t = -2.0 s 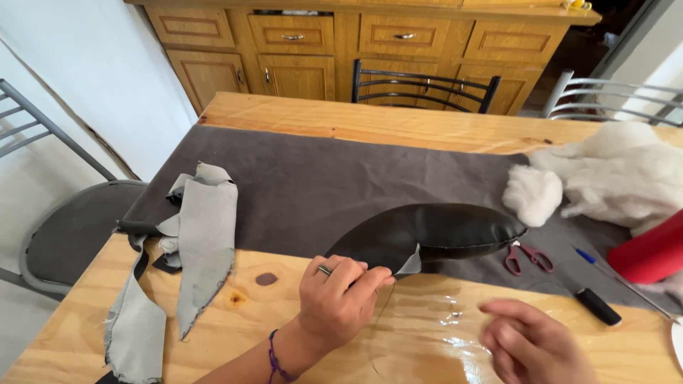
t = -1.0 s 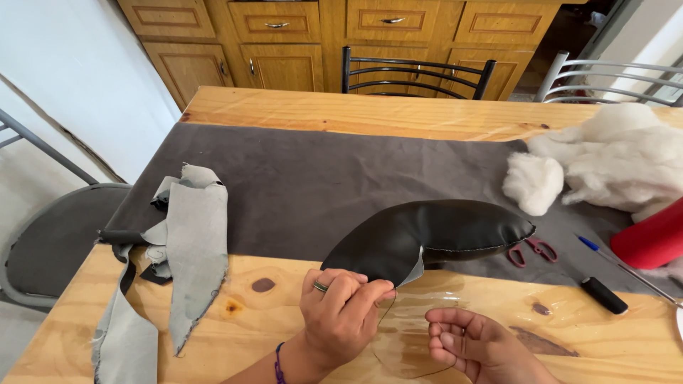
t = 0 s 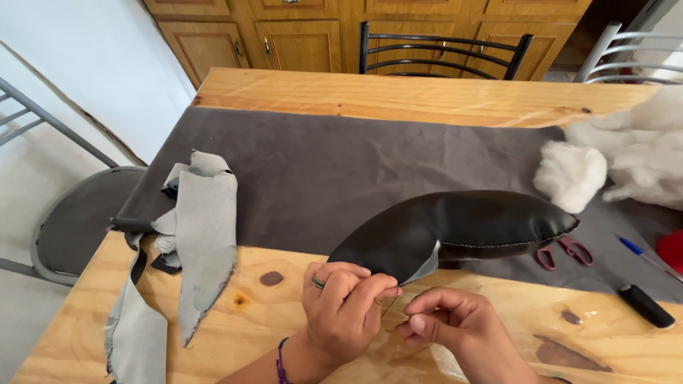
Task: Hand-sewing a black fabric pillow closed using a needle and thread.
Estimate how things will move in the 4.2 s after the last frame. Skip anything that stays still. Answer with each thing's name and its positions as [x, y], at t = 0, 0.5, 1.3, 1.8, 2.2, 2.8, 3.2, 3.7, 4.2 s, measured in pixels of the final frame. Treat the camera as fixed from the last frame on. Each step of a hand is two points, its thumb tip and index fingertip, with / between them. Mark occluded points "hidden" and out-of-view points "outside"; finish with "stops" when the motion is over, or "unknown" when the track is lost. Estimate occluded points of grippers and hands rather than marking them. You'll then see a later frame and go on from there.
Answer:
black stuffed heart-shaped pillow: [443, 226] [443, 225] [443, 227] [443, 228] [443, 230] [442, 230] [444, 231] [441, 235] [436, 238]
sewing needle with dark thread: [408, 315] [406, 295] [403, 294] [403, 291] [404, 292] [402, 291] [402, 290] [404, 293] [396, 287]
left hand: [386, 274]/[392, 283] [387, 275]/[390, 284] [390, 281]/[393, 286] [394, 281]/[393, 285] [389, 280]/[393, 286] [385, 280]/[391, 286] [382, 281]/[393, 289] [378, 279]/[391, 290] [370, 280]/[387, 290]
right hand: [412, 319]/[410, 314] [410, 306]/[409, 309] [405, 301]/[406, 303] [405, 299]/[407, 301] [407, 299]/[408, 302] [407, 301]/[407, 303] [406, 299]/[406, 301] [407, 313]/[417, 297] [396, 308]/[409, 275]

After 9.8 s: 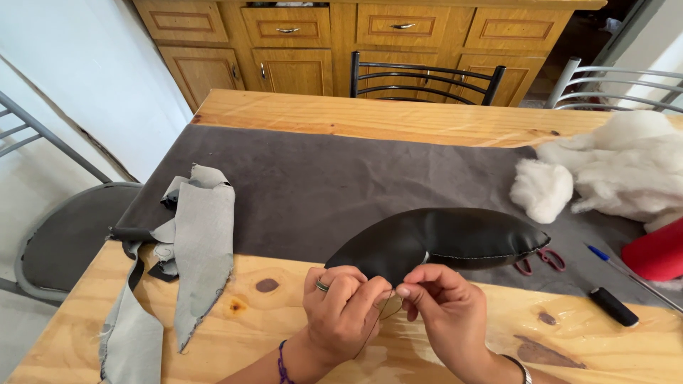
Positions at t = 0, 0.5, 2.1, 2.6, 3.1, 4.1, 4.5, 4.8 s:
sewing needle with dark thread: [394, 288] [389, 276] [551, 330] hidden hidden [398, 283] [418, 278] [450, 315]
left hand: [380, 288]/[382, 283] [373, 280]/[374, 276] [365, 272]/[379, 275] [374, 275]/[384, 279] [371, 275]/[377, 275] [392, 279]/[385, 274] [391, 280]/[389, 280] [383, 279]/[389, 283]
right hand: [402, 286]/[409, 285] [399, 285]/[402, 270] [638, 383]/outside unknown

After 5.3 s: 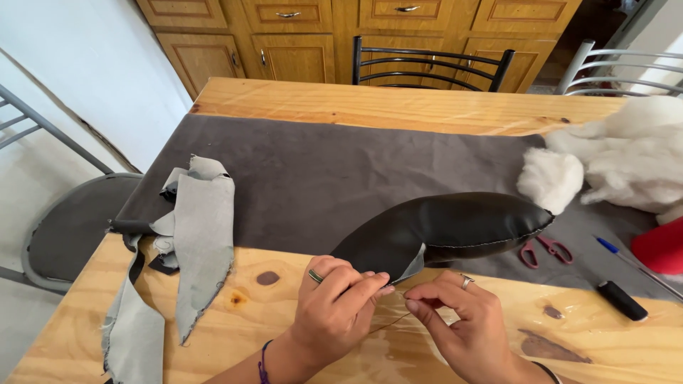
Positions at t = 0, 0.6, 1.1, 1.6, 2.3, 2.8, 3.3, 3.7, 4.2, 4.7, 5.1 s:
sewing needle with dark thread: [403, 295] [393, 286] [391, 284] [393, 288] [393, 292] [395, 295] [394, 297] [394, 295] [394, 294] [394, 289] [392, 278]
right hand: [410, 299]/[409, 303] [398, 296]/[397, 298] [394, 294]/[392, 296] [396, 290]/[393, 295] [397, 295]/[397, 298] [399, 300]/[397, 305] [399, 302]/[399, 307] [399, 299]/[397, 303] [398, 297]/[398, 303] [398, 294]/[400, 302] [416, 276]/[409, 273]

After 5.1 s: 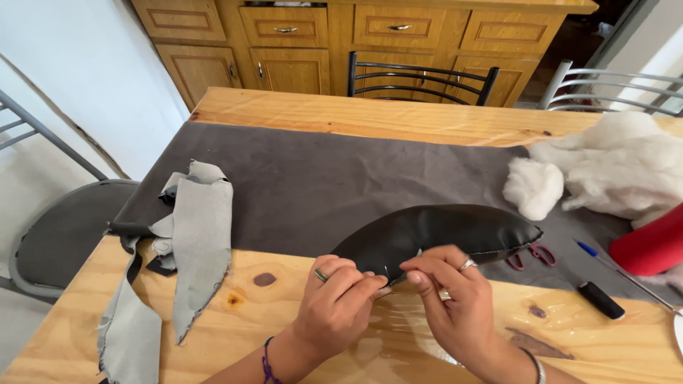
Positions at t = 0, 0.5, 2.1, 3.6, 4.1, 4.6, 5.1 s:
black stuffed heart-shaped pillow: [427, 234] [413, 242] [427, 235] [430, 232] stops
sewing needle with dark thread: [387, 274] [406, 239] hidden [388, 286] [389, 284] [388, 283] [388, 277]
left hand: [368, 273]/[381, 278] [368, 272]/[379, 278] [366, 274]/[374, 277] [377, 280]/[381, 279] stops
right hand: [410, 272]/[403, 270] [413, 242]/[409, 255] unknown

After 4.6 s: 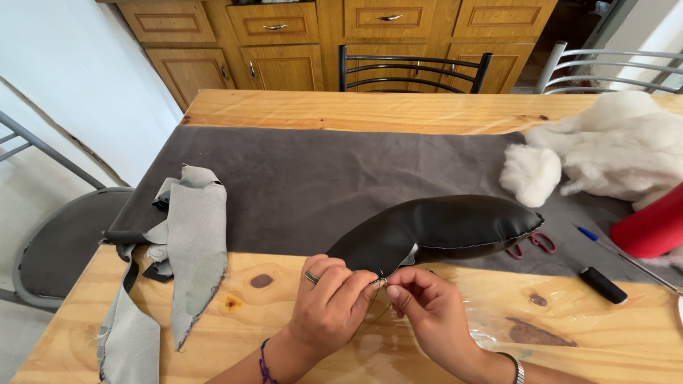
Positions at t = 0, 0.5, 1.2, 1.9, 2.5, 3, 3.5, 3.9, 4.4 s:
black stuffed heart-shaped pillow: [425, 227] [424, 226] [423, 228] [411, 240] [421, 235] [423, 236] [423, 237] [421, 248] [422, 232]
sewing needle with dark thread: [383, 279] [383, 274] [378, 269] [416, 210] [531, 283] [637, 279] [502, 315] [441, 331] [391, 317]
left hand: [370, 280]/[370, 274] [370, 276]/[371, 276] [372, 280]/[371, 278] [365, 274]/[374, 275] [359, 272]/[370, 276] [360, 272]/[368, 280] [371, 280]/[370, 278] [367, 279]/[374, 284] [361, 268]/[366, 269]
right hand: [390, 288]/[389, 291] [390, 288]/[395, 285] [400, 265]/[392, 253] [424, 211]/[418, 224] [551, 282]/[539, 289] [669, 312]/[650, 310] [614, 375]/[669, 378] [452, 331]/[452, 336] [405, 313]/[398, 316]

